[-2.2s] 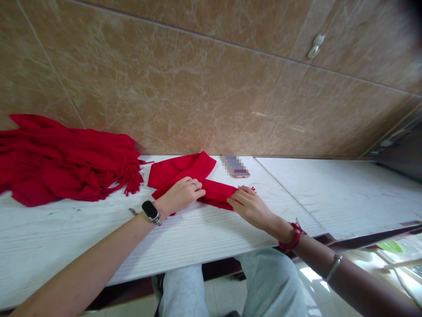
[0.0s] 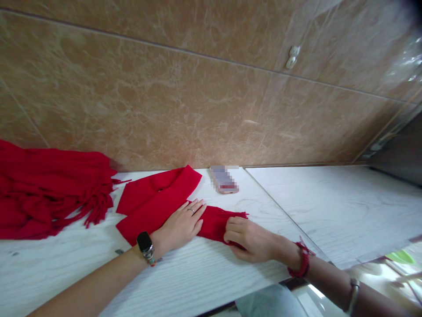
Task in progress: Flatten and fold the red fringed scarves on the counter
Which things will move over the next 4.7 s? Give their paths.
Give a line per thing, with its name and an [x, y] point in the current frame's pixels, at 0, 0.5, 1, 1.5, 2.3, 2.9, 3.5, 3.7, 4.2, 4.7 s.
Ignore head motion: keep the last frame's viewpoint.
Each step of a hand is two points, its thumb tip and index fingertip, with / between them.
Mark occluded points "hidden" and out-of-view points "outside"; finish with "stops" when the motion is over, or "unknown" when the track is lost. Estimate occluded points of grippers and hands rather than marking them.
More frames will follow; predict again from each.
folded red fringed scarf: [173, 195] [169, 199] [170, 201] [166, 205] [159, 208] [167, 203] [164, 206] [163, 205] [161, 208] [160, 209]
left hand: [201, 221]/[206, 207] [201, 220]/[206, 207] [202, 220]/[207, 207] [160, 200]/[164, 190] [138, 202]/[133, 187] [150, 211]/[155, 193] [142, 195]/[141, 186] [143, 197]/[141, 191] [139, 191]/[139, 193] [145, 197]/[147, 201]
right hand: [230, 247]/[227, 249] [231, 220]/[228, 220] [257, 230]/[259, 237] [205, 228]/[197, 217] [172, 188]/[173, 176] [189, 172]/[188, 171] [176, 173]/[180, 163] [175, 178]/[178, 169] [166, 188]/[157, 190] [170, 187]/[161, 193]

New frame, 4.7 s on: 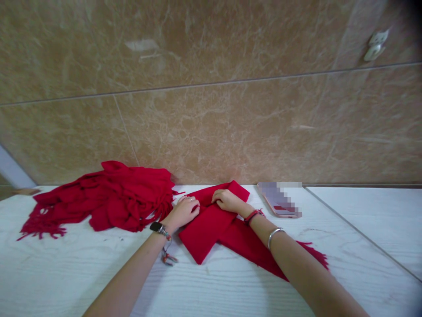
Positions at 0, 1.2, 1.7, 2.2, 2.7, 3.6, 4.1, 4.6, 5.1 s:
folded red fringed scarf: [211, 221] [223, 231] [270, 270] [255, 254] [228, 237] stops
left hand: [199, 207]/[199, 211] [207, 220]/[205, 202] [240, 259]/[235, 229] [216, 232]/[210, 208] [195, 211]/[193, 200] [212, 225]/[212, 226] [213, 224]/[213, 225] [212, 224]/[210, 227] [208, 220]/[204, 225]
right hand: [219, 200]/[211, 205] [231, 251]/[223, 221] outside/[272, 276] [276, 315]/[254, 262] [235, 192]/[237, 185] [228, 204]/[227, 206] [223, 206]/[222, 208] [221, 209]/[221, 211] [225, 210]/[225, 212]

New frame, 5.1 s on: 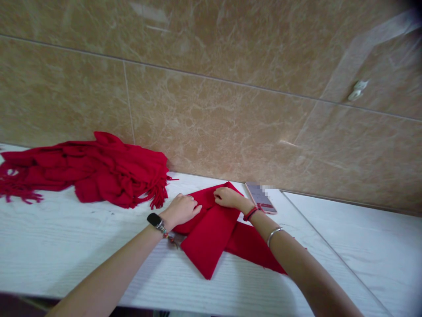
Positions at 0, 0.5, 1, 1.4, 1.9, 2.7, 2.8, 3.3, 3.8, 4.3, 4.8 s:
folded red fringed scarf: [216, 225] [214, 225] [215, 224] [247, 234] [303, 223] [304, 207] [307, 206] [315, 209] [319, 210] [315, 209] [313, 208]
left hand: [201, 206]/[195, 211] [191, 196]/[188, 188] [187, 212]/[187, 193] [219, 221]/[218, 202] unknown
right hand: [215, 200]/[214, 203] [220, 196]/[219, 184] [235, 193]/[232, 190] [270, 197]/[265, 190] [340, 208]/[335, 202] [322, 202]/[324, 195] [320, 221]/[320, 209] [349, 257]/[330, 236] [397, 266]/[376, 249] [328, 231]/[327, 224] [346, 231]/[336, 225]

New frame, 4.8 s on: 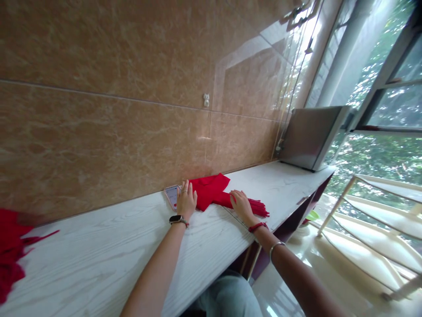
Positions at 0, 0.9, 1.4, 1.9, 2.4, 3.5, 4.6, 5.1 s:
left hand: [194, 192]/[192, 183] [103, 245]/[108, 234] [102, 246]/[110, 236] [106, 242]/[114, 233] [201, 208]/[208, 203] [215, 211]/[215, 212] [206, 195]/[207, 189] [202, 195]/[204, 183]
right hand: [231, 196]/[227, 195] [133, 232]/[131, 234] [134, 234]/[130, 236] [174, 213]/[171, 215] [227, 204]/[224, 202] [215, 192]/[215, 188] [218, 216]/[209, 208] [217, 212]/[207, 213]

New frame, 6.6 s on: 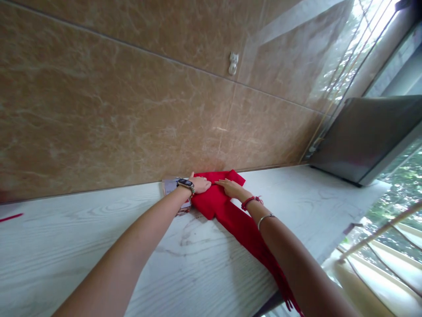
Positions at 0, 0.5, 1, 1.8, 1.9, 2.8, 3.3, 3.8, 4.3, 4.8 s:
folded red fringed scarf: [218, 199] [215, 197] [210, 201] [180, 212] stops
crumpled red fringed scarf: outside outside outside outside outside outside outside [17, 209] [38, 222] [51, 198]
left hand: [213, 186]/[213, 180] [206, 180]/[209, 181] [162, 204]/[172, 196] [39, 261]/[61, 241] [37, 263]/[60, 242] unknown
right hand: [225, 189]/[214, 184] [229, 187]/[217, 179] [212, 215]/[212, 201] [99, 241]/[102, 232] [100, 242]/[102, 232] outside outside [77, 142]/[75, 140] outside/[15, 222] [77, 185]/[76, 182]

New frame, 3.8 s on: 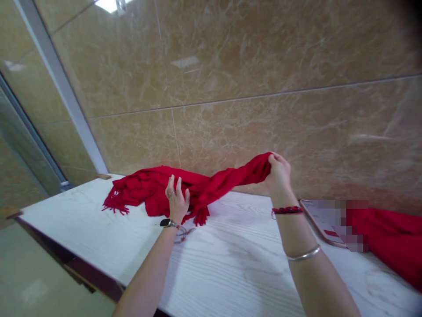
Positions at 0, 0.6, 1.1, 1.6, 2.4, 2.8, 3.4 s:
crumpled red fringed scarf: [211, 187] [221, 197] [222, 185] [225, 202] [234, 182] [235, 205] [228, 204]
left hand: [186, 190]/[180, 177] [208, 203]/[213, 202] [212, 202]/[205, 183] [206, 204]/[205, 186] [194, 197]/[195, 182] [214, 201]/[219, 192] [193, 198]/[194, 190]
right hand: [265, 156]/[261, 155] [229, 200]/[230, 195] [257, 183]/[251, 181] unknown

